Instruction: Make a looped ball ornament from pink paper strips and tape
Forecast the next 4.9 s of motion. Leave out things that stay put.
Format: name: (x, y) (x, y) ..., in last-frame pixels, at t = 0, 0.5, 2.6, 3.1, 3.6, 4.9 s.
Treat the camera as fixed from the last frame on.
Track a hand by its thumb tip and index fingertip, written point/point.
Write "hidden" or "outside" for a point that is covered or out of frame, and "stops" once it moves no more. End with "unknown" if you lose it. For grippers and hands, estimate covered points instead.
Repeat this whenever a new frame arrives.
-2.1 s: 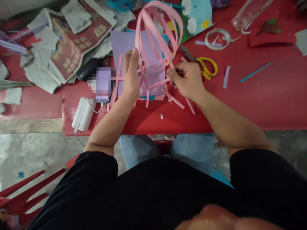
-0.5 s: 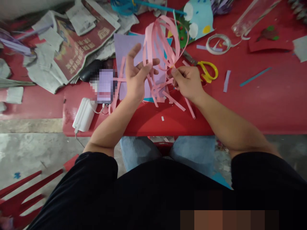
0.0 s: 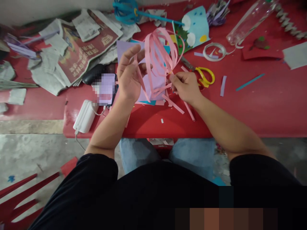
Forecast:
pink paper looped ball ornament: (161, 56) (157, 55) (165, 34) (167, 34) (171, 30) (191, 4)
left hand: (138, 64)/(140, 49) (120, 54)/(128, 41) (125, 67)/(141, 63) (121, 61)/(137, 52) (132, 65)/(148, 57) unknown

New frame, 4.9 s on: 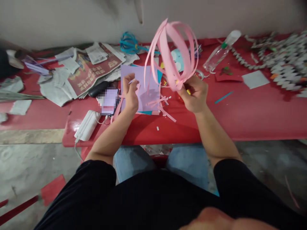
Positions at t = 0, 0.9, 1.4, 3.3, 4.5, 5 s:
pink paper looped ball ornament: (174, 54) (167, 80) (171, 83) (173, 88) (173, 89) (165, 99)
pink paper strip: (118, 107) (118, 107) (118, 107) (118, 107) (118, 107) (134, 104)
right hand: (178, 88)/(178, 89) (177, 80)/(178, 78) (182, 85)/(184, 83) (180, 87)/(180, 87) (178, 93)/(180, 90) (176, 101)/(177, 101)

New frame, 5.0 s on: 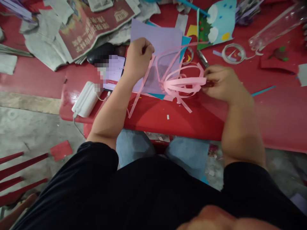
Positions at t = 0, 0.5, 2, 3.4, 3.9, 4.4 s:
pink paper looped ball ornament: (185, 81) (184, 109) stops
pink paper strip: (144, 80) (146, 103) stops
left hand: (149, 49)/(152, 53) (158, 46)/(156, 47) (157, 150)/(158, 152) (196, 201)/(197, 192) (199, 221)/(205, 207) (199, 216)/(197, 206)
right hand: (199, 86)/(201, 86) (223, 87)/(225, 79) (228, 77)/(221, 78) (123, 181)/(121, 180) (129, 177)/(129, 176) (161, 107)/(159, 106)

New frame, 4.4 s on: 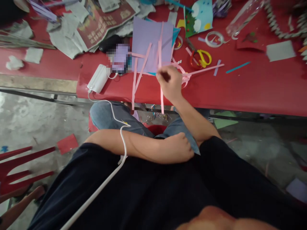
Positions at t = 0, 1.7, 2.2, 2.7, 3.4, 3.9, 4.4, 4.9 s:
white tape roll: (214, 39) (219, 27) (196, 53) (177, 76) (180, 83) (181, 82) (181, 88) (181, 85)
pink paper strip: (162, 96) (147, 56) stops
right hand: (157, 73)/(156, 73) (221, 37)/(222, 34) (206, 61)/(203, 63) (180, 91)/(182, 88) (172, 96)/(178, 93) (179, 90)/(178, 85) (175, 97)/(175, 93) (176, 95)/(176, 92)

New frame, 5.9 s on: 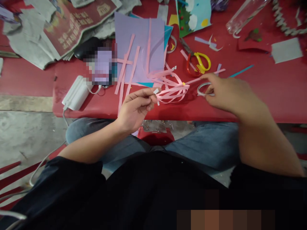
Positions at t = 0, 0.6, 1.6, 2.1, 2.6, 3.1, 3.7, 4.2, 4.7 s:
white tape roll: (205, 89) (205, 97) stops
small piece of tape: (156, 91) (178, 99) (179, 111) (178, 110) (178, 110) (178, 111) (177, 111) stops
left hand: (150, 101)/(156, 93) (167, 134)/(177, 101) (167, 130)/(182, 108) (169, 133)/(181, 107) (169, 136)/(179, 107) (169, 133)/(181, 108) (168, 135)/(180, 108) (169, 136)/(179, 107) (169, 134)/(177, 106)
right hand: (203, 93)/(202, 79) (179, 115)/(192, 120) (180, 115)/(197, 128) (180, 113)/(194, 126) (178, 115)/(196, 127) (180, 115)/(193, 127) (179, 117)/(195, 129) (180, 115)/(193, 126) (177, 114)/(187, 122)

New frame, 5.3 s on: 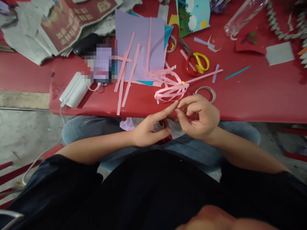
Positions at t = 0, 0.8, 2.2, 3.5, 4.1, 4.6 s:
small piece of tape: (177, 106) (181, 107) (184, 110) (179, 107) (183, 110) (187, 119)
left hand: (169, 134)/(178, 102) (169, 139)/(182, 104) (171, 143)/(181, 106) (171, 142)/(180, 101) (171, 138)/(184, 106) (170, 149)/(188, 118)
right hand: (178, 110)/(189, 116) (182, 112)/(194, 119) (183, 115)/(202, 124) (179, 110)/(185, 111) (183, 112)/(181, 113) (183, 108)/(180, 114)

